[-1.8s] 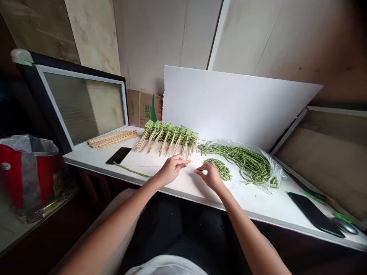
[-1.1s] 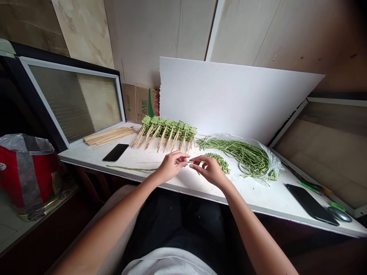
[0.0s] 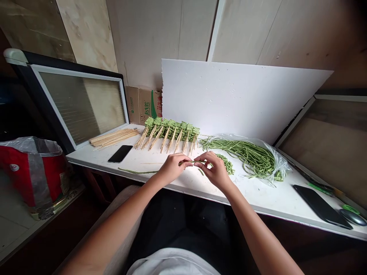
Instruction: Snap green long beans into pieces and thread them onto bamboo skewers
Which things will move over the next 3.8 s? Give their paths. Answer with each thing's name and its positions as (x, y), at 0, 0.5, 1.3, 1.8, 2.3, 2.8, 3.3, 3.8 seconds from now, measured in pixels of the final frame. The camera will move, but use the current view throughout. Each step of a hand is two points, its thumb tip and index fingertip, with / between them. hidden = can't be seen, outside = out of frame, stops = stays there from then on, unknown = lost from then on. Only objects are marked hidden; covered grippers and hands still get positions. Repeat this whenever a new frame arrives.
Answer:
long green bean: (152, 172) (152, 164) (149, 170) (152, 170) (152, 173) (155, 172) (169, 159) (173, 160)
left hand: (193, 163)/(193, 163) (188, 164)/(191, 168) (190, 165)/(191, 165) (187, 165)/(192, 159) (189, 164)/(191, 164) (187, 165)/(194, 170) (182, 159)/(185, 161) (187, 162)/(188, 161)
right hand: (196, 162)/(195, 162) (196, 165)/(196, 168) (202, 161)/(204, 171) (192, 167)/(192, 167) (193, 166)/(193, 162) (194, 166)/(194, 169) (210, 161)/(208, 160) (204, 165)/(205, 166)

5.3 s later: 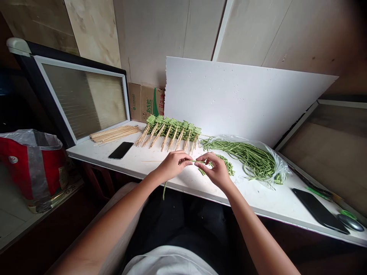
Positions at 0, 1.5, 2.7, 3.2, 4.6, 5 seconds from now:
long green bean: (165, 186) (176, 161) (157, 166) (151, 167) (178, 161) (178, 162)
left hand: (194, 163)/(194, 162) (185, 159)/(189, 159) (190, 164)/(194, 169) (186, 161)/(190, 164) (189, 164)/(190, 164) (189, 164)/(190, 164)
right hand: (197, 163)/(198, 162) (204, 159)/(204, 166) (195, 165)/(195, 167) (199, 161)/(198, 162) (198, 181)/(200, 181) (202, 167)/(204, 170)

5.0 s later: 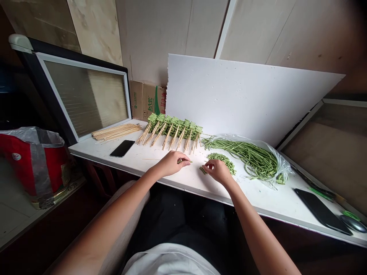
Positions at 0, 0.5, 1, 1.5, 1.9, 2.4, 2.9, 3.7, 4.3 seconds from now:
long green bean: (179, 160) (184, 160) (190, 156) (162, 163) (157, 163) (174, 156) (152, 162) (185, 160) (186, 164)
left hand: (190, 163)/(192, 163) (188, 161)/(196, 159) (194, 160)/(196, 155) (192, 159)/(195, 163) (180, 158)/(188, 163) (182, 153)/(184, 157) (182, 155)/(188, 155) (193, 161)/(195, 161) (191, 164)/(195, 169)
right hand: (203, 166)/(206, 169) (201, 158)/(200, 162) (202, 156)/(202, 156) (198, 161)/(197, 163) (203, 163)/(202, 164) (207, 164)/(208, 167) (206, 158)/(207, 167) (197, 160)/(196, 160) (196, 163)/(195, 167)

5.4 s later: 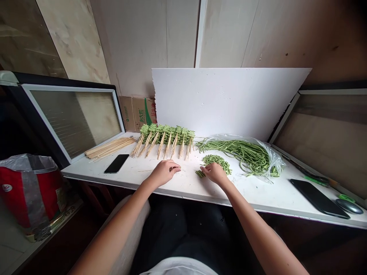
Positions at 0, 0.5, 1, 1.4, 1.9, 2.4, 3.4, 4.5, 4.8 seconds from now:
long green bean: (171, 169) (179, 169) (182, 166) (182, 173) (166, 163) (170, 166) (185, 165) (171, 166) (174, 167)
left hand: (180, 169)/(182, 169) (184, 170)/(190, 162) (185, 168)/(186, 168) (184, 171)/(188, 176) (171, 161)/(174, 164) (178, 165)/(180, 168) (184, 168)/(187, 163) (177, 165)/(180, 169) (181, 168)/(183, 171)
right hand: (201, 168)/(204, 174) (188, 168)/(187, 168) (187, 170)/(188, 167) (187, 171)/(188, 175) (205, 157)/(203, 158) (201, 168)/(203, 172) (188, 167)/(189, 166) (201, 160)/(200, 161) (200, 169)/(201, 170)

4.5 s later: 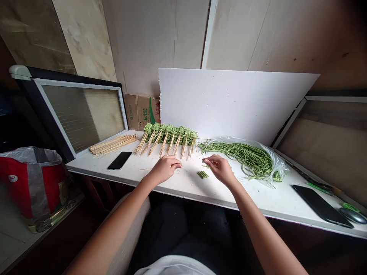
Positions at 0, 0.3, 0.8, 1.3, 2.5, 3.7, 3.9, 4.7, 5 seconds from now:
long green bean: (174, 165) (177, 166) (182, 167) (188, 169) (187, 169) (175, 166) (175, 167) (185, 165) (186, 166)
left hand: (180, 164)/(183, 168) (184, 167)/(185, 171) (181, 165)/(186, 166) (188, 170)/(193, 162) (187, 169)/(189, 171) (183, 169)/(182, 170) (184, 169)/(184, 170) (187, 166)/(187, 163) (189, 163)/(189, 166)
right hand: (204, 160)/(202, 162) (202, 169)/(203, 171) (201, 164)/(205, 170) (191, 170)/(190, 168) (192, 168)/(190, 170) (199, 170)/(203, 173) (199, 167)/(204, 171) (191, 166)/(190, 168) (189, 168)/(189, 168)

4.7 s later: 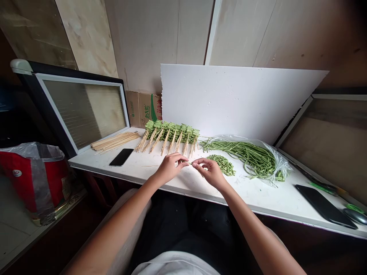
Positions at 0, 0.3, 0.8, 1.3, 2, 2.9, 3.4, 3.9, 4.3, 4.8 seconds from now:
long green bean: (187, 163) (188, 164) (189, 162) (190, 162) (191, 167) (190, 168) (184, 164) (185, 167) (190, 169) (193, 172)
left hand: (189, 163)/(189, 161) (192, 161)/(191, 164) (191, 163)/(192, 161) (192, 162)/(193, 162) (194, 163)/(195, 171) (191, 167)/(191, 173) (188, 157)/(189, 162) (189, 161)/(189, 164) (192, 164)/(190, 165) (199, 170)/(196, 171)
right hand: (193, 164)/(192, 166) (191, 166)/(191, 166) (192, 164)/(193, 164) (193, 164)/(194, 164) (193, 166)/(190, 157) (195, 165)/(192, 169) (209, 155)/(208, 154) (225, 158)/(224, 160) (222, 151)/(219, 153) (197, 175)/(196, 174)

